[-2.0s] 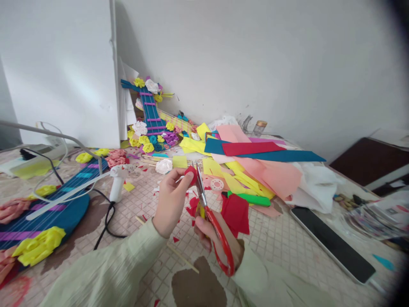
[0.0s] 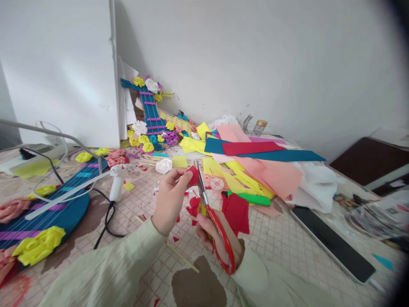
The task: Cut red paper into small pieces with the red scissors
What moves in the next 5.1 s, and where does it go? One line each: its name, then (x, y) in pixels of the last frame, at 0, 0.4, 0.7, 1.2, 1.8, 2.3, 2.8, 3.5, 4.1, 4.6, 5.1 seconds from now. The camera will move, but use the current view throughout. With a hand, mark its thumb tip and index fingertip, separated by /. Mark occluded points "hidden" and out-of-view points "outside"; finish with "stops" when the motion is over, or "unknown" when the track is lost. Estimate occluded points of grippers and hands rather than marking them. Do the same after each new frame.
red and yellow handled scissors: (210, 214) (209, 214) (209, 214) (208, 214) (209, 214) (234, 193) (242, 192) (242, 193) (239, 192) (236, 196) (239, 193)
small rounded red paper piece: (192, 176) (192, 176) (192, 176) (191, 175) (191, 174) (210, 191) (216, 198) (213, 194) (212, 198) (210, 189) (212, 195)
left hand: (193, 171)/(190, 178) (192, 171)/(189, 177) (192, 170)/(189, 177) (191, 171)/(189, 176) (191, 170)/(189, 176) (211, 186)/(208, 196) (220, 192)/(211, 202) (220, 195)/(215, 205) (218, 196)/(212, 209) (214, 189)/(213, 199) (217, 196)/(212, 210)
right hand: (197, 212)/(203, 236) (197, 211)/(204, 236) (197, 212)/(204, 238) (197, 213)/(203, 238) (200, 209)/(200, 234) (214, 191)/(216, 196) (218, 193)/(221, 191) (221, 191)/(223, 191) (218, 193)/(220, 192) (212, 198)/(215, 194) (216, 199)/(221, 194)

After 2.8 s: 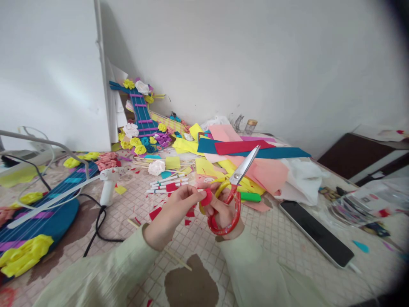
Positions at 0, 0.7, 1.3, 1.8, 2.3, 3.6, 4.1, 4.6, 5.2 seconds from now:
red and yellow handled scissors: (230, 190) (230, 191) (228, 190) (225, 193) (228, 191) (201, 210) stops
small rounded red paper piece: (206, 197) (203, 193) (202, 197) (199, 189) (202, 194) (185, 176) stops
left hand: (208, 190)/(201, 201) (209, 194)/(205, 203) (207, 195)/(202, 208) (203, 188)/(203, 198) (206, 195)/(202, 208) (189, 177)/(190, 182) (188, 177)/(188, 183) stops
right hand: (207, 192)/(211, 189) (210, 190)/(213, 189) (208, 192)/(211, 191) (202, 197)/(206, 193) (206, 197)/(211, 193) (186, 223)/(189, 219) (186, 219)/(192, 221) (188, 217)/(192, 220) (188, 214)/(192, 224)

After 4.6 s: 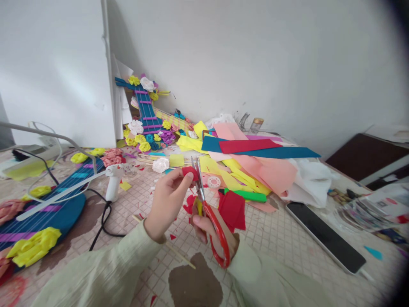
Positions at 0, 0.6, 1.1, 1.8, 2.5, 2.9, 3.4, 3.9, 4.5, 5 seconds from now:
left hand: (194, 175)/(195, 181) (192, 173)/(194, 182) (191, 172)/(192, 184) (191, 171)/(192, 179) (192, 174)/(188, 184) (191, 175)/(189, 184) (190, 172)/(187, 182) (191, 171)/(183, 185) stops
right hand: (192, 215)/(196, 219) (193, 212)/(197, 222) (193, 213)/(197, 222) (192, 211)/(191, 219) (190, 213)/(184, 212) (190, 213)/(184, 212) (192, 215)/(194, 223) stops

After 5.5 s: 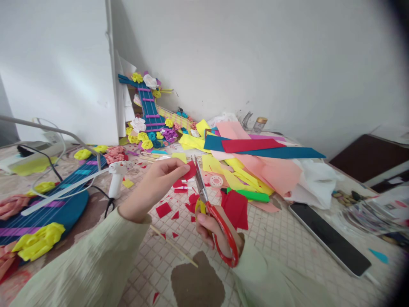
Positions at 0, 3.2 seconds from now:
left hand: (190, 168)/(185, 178) (194, 220)/(194, 221)

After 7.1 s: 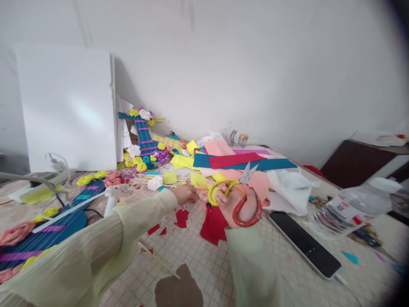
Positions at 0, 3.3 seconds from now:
left hand: (195, 202)/(194, 205) (180, 171)/(179, 169)

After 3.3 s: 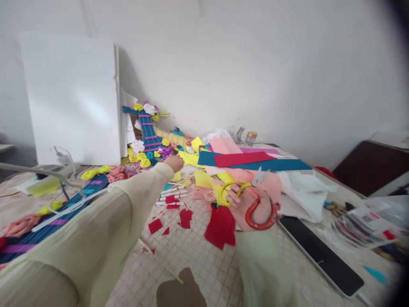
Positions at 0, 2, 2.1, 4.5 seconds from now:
red and yellow handled scissors: (248, 194) (247, 197) (249, 196) (226, 204)
left hand: (185, 169)/(184, 166) (153, 161)/(153, 155) (148, 159)/(146, 154) (158, 231)/(163, 216)
right hand: (256, 187)/(241, 186) (255, 189)/(244, 186) (256, 187)/(245, 186) (227, 192)/(216, 196)

